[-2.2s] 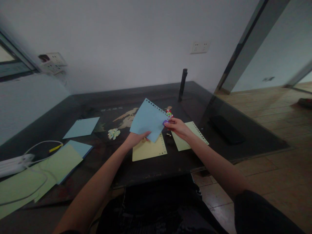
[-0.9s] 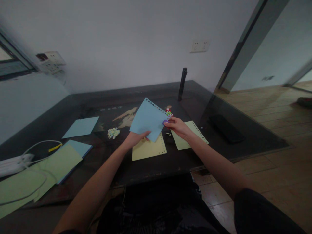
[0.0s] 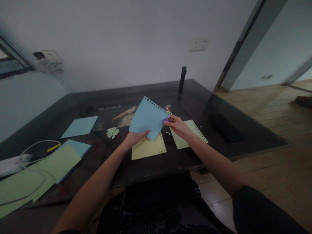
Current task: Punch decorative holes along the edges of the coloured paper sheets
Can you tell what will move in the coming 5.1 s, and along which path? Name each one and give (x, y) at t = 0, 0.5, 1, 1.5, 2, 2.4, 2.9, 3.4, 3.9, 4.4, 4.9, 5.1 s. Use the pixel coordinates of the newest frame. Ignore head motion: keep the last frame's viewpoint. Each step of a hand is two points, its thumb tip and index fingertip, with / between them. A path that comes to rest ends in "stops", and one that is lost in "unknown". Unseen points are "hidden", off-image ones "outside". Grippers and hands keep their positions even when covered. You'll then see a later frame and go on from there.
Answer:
blue perforated paper sheet: (148, 118) (149, 118) (149, 118) (146, 115) (145, 115) (147, 116) (147, 116) (144, 115) (146, 117) (152, 121) (157, 124) (158, 125)
purple craft punch: (165, 121) (166, 121) (166, 120) (165, 123) (169, 122) (166, 126) (166, 121) (177, 111) (177, 112) (174, 112) stops
left hand: (148, 130)/(147, 124) (149, 130)/(147, 123) (148, 130)/(147, 130) (147, 128)/(145, 133) (147, 128)/(144, 132) (147, 128)/(145, 132) (147, 128)/(145, 130) (145, 127)/(143, 128) (147, 128)/(144, 129) (148, 129)/(146, 131) (151, 131)/(149, 132) (148, 126)/(147, 128)
right hand: (163, 123)/(163, 118) (163, 123)/(163, 118) (164, 122)/(163, 119) (164, 123)/(163, 124) (168, 116)/(166, 125) (163, 123)/(166, 128) (165, 119)/(167, 125) (173, 114)/(174, 109) (176, 115)/(176, 113) (175, 112)/(174, 110) (168, 119)/(169, 117) (169, 120)/(171, 119)

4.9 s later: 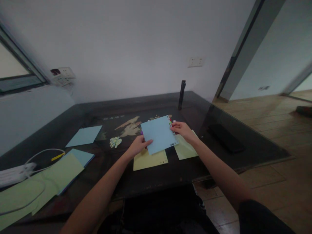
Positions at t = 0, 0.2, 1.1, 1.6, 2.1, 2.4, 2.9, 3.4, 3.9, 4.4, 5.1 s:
blue perforated paper sheet: (159, 135) (160, 136) (187, 134) (189, 141) (190, 143) (189, 143) (189, 143) stops
left hand: (153, 141)/(151, 143) (150, 136)/(149, 138) (164, 146)/(166, 146) (175, 155)/(179, 150) (178, 160)/(181, 154) (178, 161)/(181, 154) (178, 161)/(181, 154) (178, 161)/(181, 154) (161, 145)/(164, 142) (136, 139)/(138, 138) (141, 145)/(141, 139)
right hand: (169, 129)/(171, 128) (170, 131)/(172, 129) (193, 129)/(194, 128) (194, 135)/(195, 134) (195, 137)/(196, 135) (194, 137)/(196, 135) (195, 137)/(196, 133) (196, 138)/(196, 134) (193, 132)/(192, 130) (189, 130)/(188, 131) (177, 130)/(176, 131)

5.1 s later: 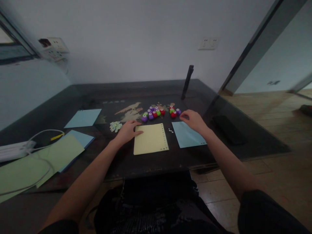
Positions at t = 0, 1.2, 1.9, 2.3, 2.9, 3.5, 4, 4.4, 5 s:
yellow perforated paper sheet: (151, 138) (151, 135) (151, 123) (152, 122) (157, 119) (181, 103) (180, 104) (177, 105) (182, 103)
light purple craft punch: (144, 119) (144, 119) (144, 119) (144, 119) (144, 119) (144, 119) (143, 118) (142, 115) (171, 121)
left hand: (142, 131)/(142, 125) (141, 124)/(140, 123) (143, 125)/(143, 128) (143, 125)/(143, 127) (145, 126)/(145, 130) (145, 121)/(145, 121) (146, 120)/(142, 118) (147, 118)/(145, 113) (171, 119)/(171, 117)
right hand: (180, 119)/(179, 119) (160, 122)/(163, 122) (163, 118)/(164, 120) (161, 127)/(163, 127) (165, 124)/(166, 124) (183, 113)/(183, 112) (181, 116)/(181, 113) (178, 116)/(179, 113) (181, 114)/(180, 109)

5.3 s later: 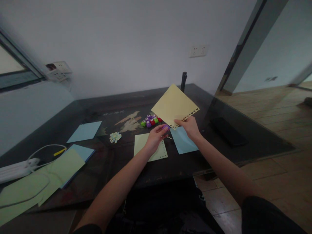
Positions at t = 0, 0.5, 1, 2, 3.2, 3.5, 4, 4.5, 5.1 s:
yellow perforated paper sheet: (175, 107) (174, 106) (174, 106) (167, 112) stops
right hand: (174, 121)/(175, 117) (174, 121)/(174, 118) (174, 121)/(174, 118) (170, 123)/(170, 124) (170, 126)/(169, 125) stops

